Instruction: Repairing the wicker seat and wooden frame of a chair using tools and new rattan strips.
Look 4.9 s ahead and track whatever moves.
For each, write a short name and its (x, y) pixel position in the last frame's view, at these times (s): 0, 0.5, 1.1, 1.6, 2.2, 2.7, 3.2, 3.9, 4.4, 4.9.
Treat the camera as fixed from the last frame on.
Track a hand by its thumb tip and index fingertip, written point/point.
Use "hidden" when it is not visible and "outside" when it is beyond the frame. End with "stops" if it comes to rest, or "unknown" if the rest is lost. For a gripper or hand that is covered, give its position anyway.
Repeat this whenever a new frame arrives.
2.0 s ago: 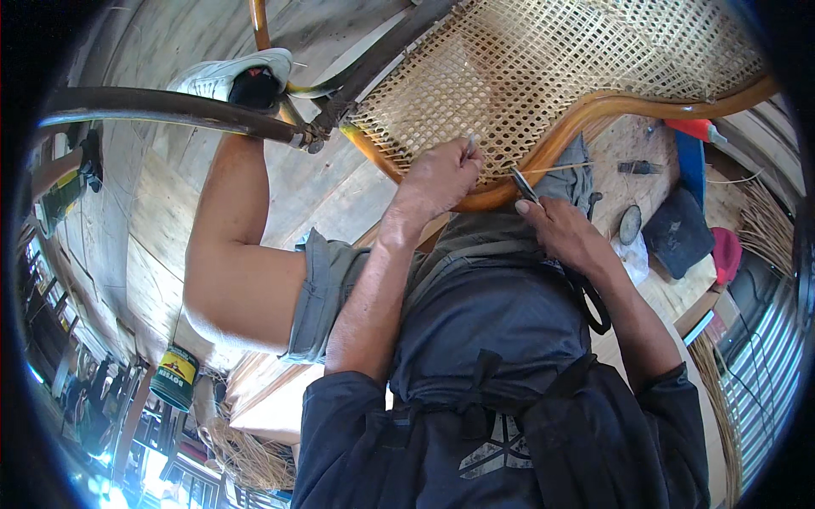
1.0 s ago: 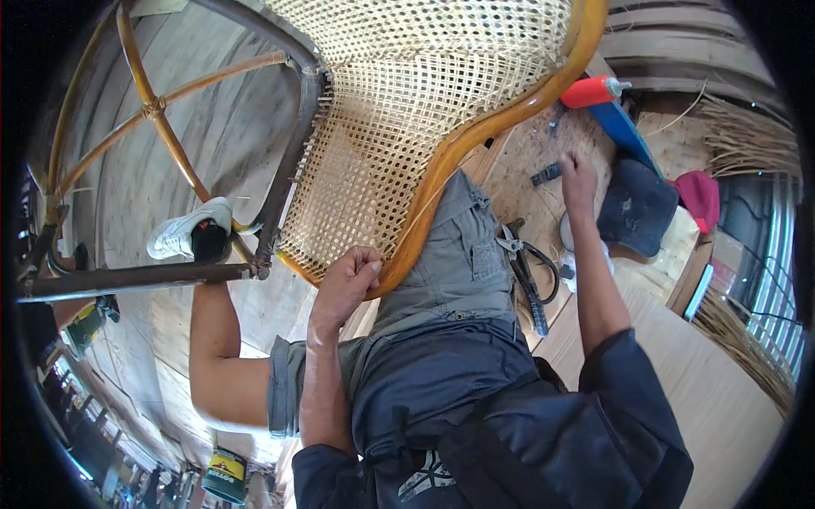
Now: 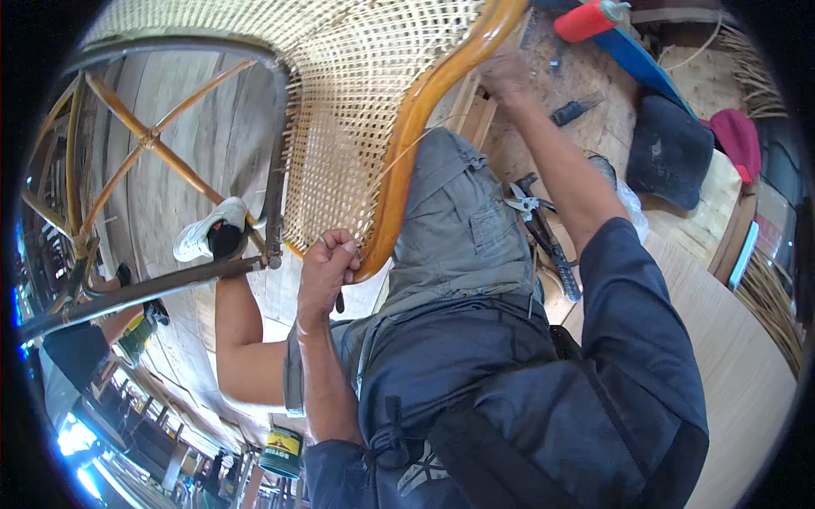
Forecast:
small knife with dark handle: (340, 298) (335, 296) (352, 227) (355, 222) (356, 220) (329, 222) (347, 223) (359, 223) (357, 220) (371, 221)
thin wooden glue stick: hidden hidden (534, 136) (402, 214) (398, 218) (394, 223) (392, 225) (411, 203) (442, 172) (549, 94)
left hand: (351, 242)/(353, 243) (360, 243)/(360, 242) (370, 240)/(376, 237) (371, 239)/(377, 231) (371, 239)/(377, 229) (347, 230)/(355, 226) (364, 236)/(369, 234) (374, 238)/(373, 234) (366, 248)/(365, 252) (361, 239)/(357, 236)
right hand: (474, 50)/(474, 46) (509, 41)/(509, 41) (559, 132)/(546, 123) (418, 204)/(411, 198) (413, 212)/(405, 206) (411, 217)/(405, 212) (410, 218)/(402, 213) (433, 198)/(425, 189) (473, 167)/(460, 157) (570, 101)/(563, 93)

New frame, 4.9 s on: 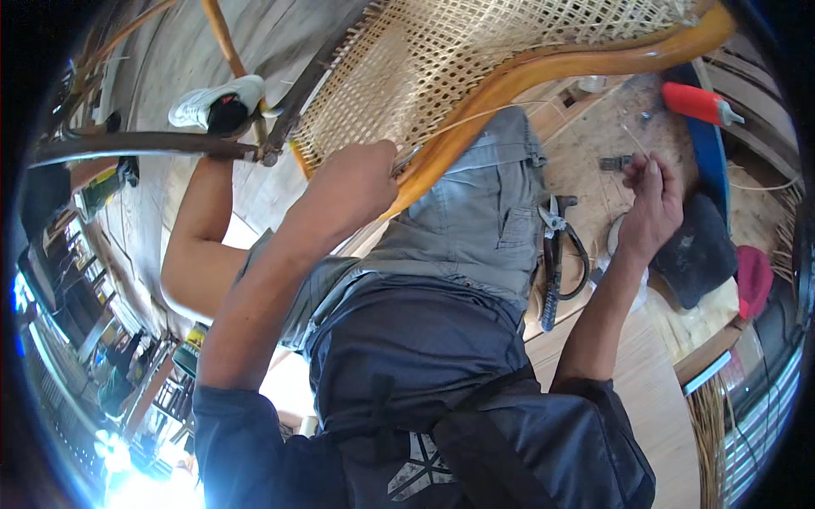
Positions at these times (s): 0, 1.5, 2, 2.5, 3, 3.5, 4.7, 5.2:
small knife with dark handle: (402, 162) (418, 135) (416, 134) (422, 135) (417, 141) (417, 139) (331, 131) (245, 140)
left hand: (384, 175)/(379, 170) (346, 179)/(346, 171) (356, 176)/(357, 170) (380, 165)/(372, 172) (380, 168)/(377, 175) (379, 170)/(375, 178) (334, 178)/(320, 148) (248, 152)/(246, 133)
right hand: (651, 160)/(648, 149) (412, 160)/(430, 146) (415, 166)/(430, 149) (423, 168)/(438, 149) (418, 165)/(436, 150) (421, 170)/(435, 153) (317, 157)/(330, 139) (368, 166)/(367, 155)

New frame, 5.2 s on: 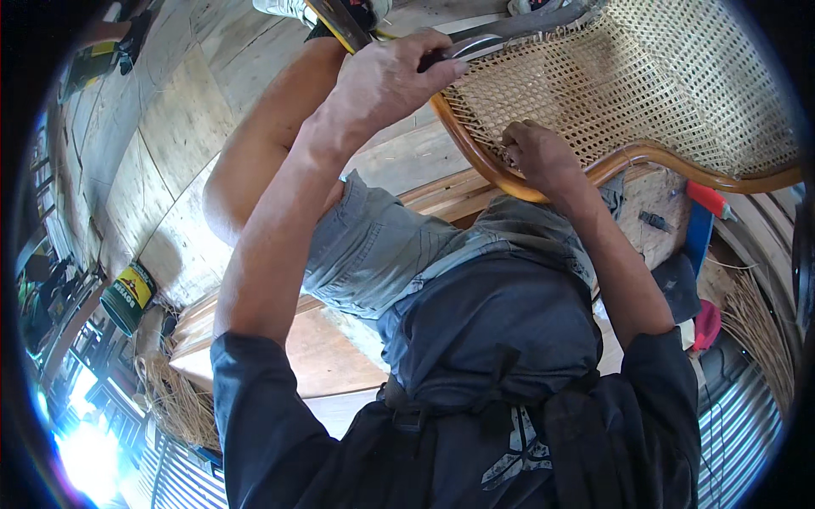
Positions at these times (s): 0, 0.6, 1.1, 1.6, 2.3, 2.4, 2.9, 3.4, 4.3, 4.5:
small knife with dark handle: (448, 53) (490, 133) (470, 94) (509, 101) (483, 94) (470, 84) (480, 139) (417, 85) (491, 96) (487, 92)
left hand: (461, 68)/(441, 47) (483, 122)/(470, 123) (508, 139)/(508, 135) (523, 152)/(523, 146) (512, 148)/(519, 141) (505, 138)/(509, 131) (469, 122)/(461, 115) (481, 119)/(477, 117) (515, 151)/(515, 150) (514, 154)/(518, 146)
right hand: (512, 148)/(510, 137) (533, 140)/(533, 138) (544, 173)/(547, 175) (543, 179)/(547, 175) (540, 172)/(543, 167) (544, 172)/(545, 163) (536, 142)/(536, 144) (520, 156)/(526, 156) (528, 167)/(535, 167) (529, 169)/(537, 169)

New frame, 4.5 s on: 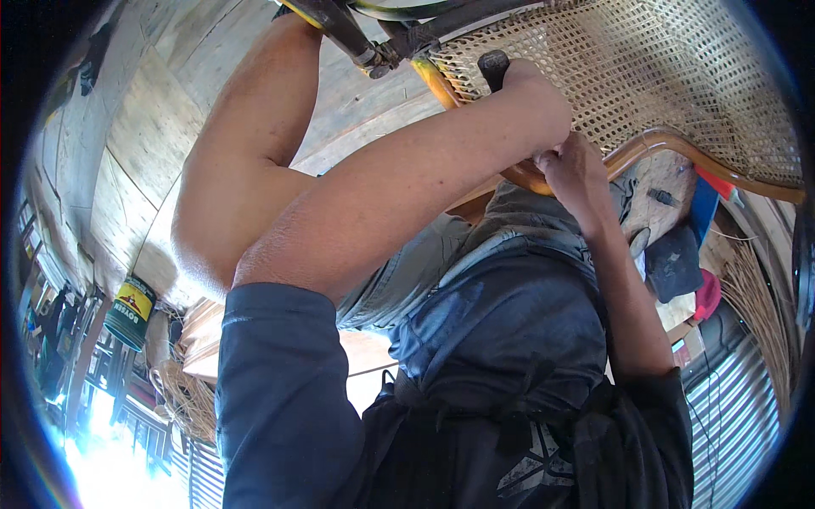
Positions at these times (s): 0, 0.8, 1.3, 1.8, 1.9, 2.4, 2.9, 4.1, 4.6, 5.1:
small knife with dark handle: (494, 70) (505, 79) (479, 65) (465, 71) (469, 76) (475, 78) (469, 71) (495, 123) (496, 128) (480, 139)
left hand: (528, 143)/(530, 130) (524, 141)/(524, 137) (518, 131)/(522, 125) (511, 130)/(511, 124) (511, 132)/(509, 127) (512, 133)/(510, 130) (512, 132)/(515, 131) (501, 138)/(472, 134) (501, 136)/(483, 137) (489, 146)/(469, 148)
right hand: (541, 153)/(548, 151) (543, 156)/(547, 147) (540, 155)/(546, 151) (543, 159)/(547, 156) (543, 160)/(547, 156) (542, 161)/(548, 154) (534, 153)/(545, 150) (570, 153)/(568, 142) (550, 164)/(538, 151) (607, 157)/(600, 146)

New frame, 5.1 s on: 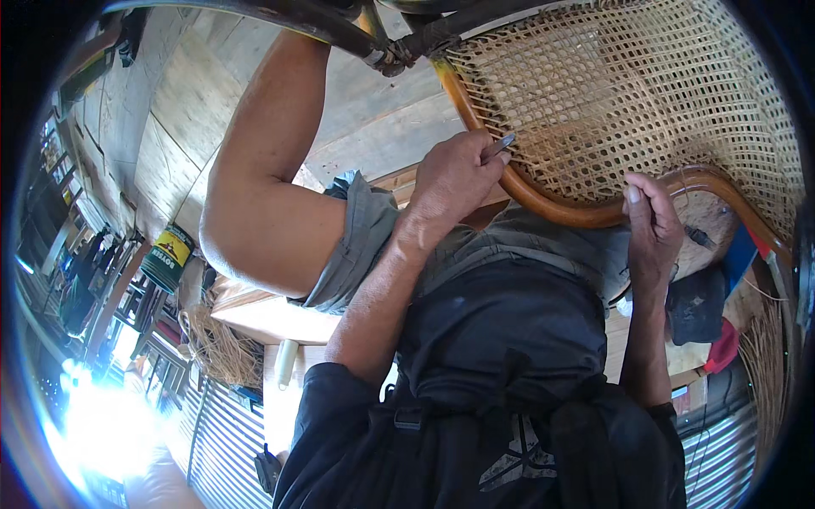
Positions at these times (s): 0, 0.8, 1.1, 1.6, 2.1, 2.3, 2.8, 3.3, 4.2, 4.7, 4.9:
small knife with dark handle: (497, 148) (497, 148) (505, 140) (505, 135) (509, 133) (511, 134) (494, 123) (471, 122) (500, 119) (506, 119) (507, 119)
hammer with black-wrapped handle: hidden hidden hidden hidden hidden hidden hidden (611, 264) (659, 239) (591, 220) (599, 212)
left hand: (504, 157)/(485, 156) (504, 161)/(488, 161) (507, 153)/(486, 154) (507, 151)/(485, 154) (508, 151)/(487, 151) (506, 150)/(488, 151) (497, 144)/(477, 146) (495, 139)/(472, 145) (511, 145)/(492, 143) stops
right hand: (632, 189)/(626, 176) (639, 169)/(631, 155) (640, 166)/(633, 152) (636, 158)/(627, 146) (626, 146)/(620, 137) (589, 149)/(590, 156) (681, 258)/(675, 261) (636, 278)/(636, 271) (642, 259)/(639, 244) (586, 240)/(602, 242) (588, 239)/(601, 242)

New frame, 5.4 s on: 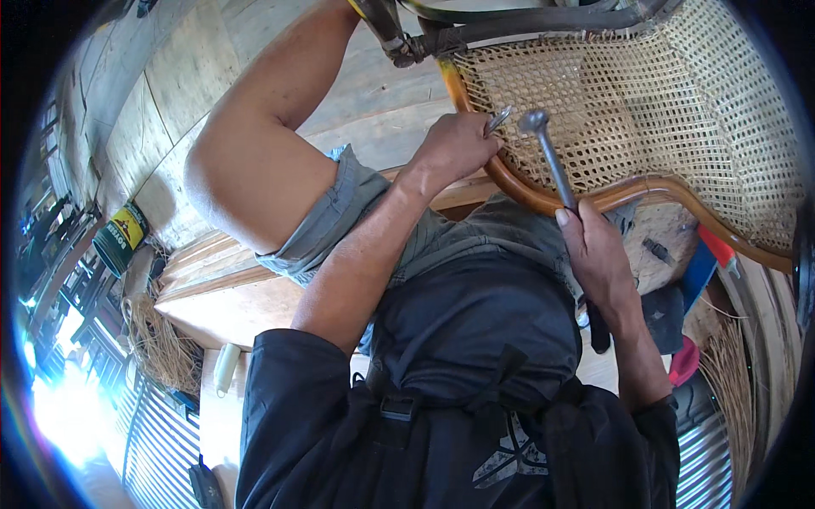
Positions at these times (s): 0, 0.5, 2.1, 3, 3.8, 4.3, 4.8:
hammer with black-wrapped handle: (568, 204) (628, 279) hidden hidden hidden hidden hidden
left hand: (497, 141)/(481, 140) (495, 143)/(476, 144) (487, 138)/(466, 134) (486, 148)/(466, 145) (495, 156)/(471, 150) stops
right hand: (556, 215)/(569, 224) (618, 279)/(609, 286) (581, 286)/(583, 273) (574, 278)/(579, 274) stops

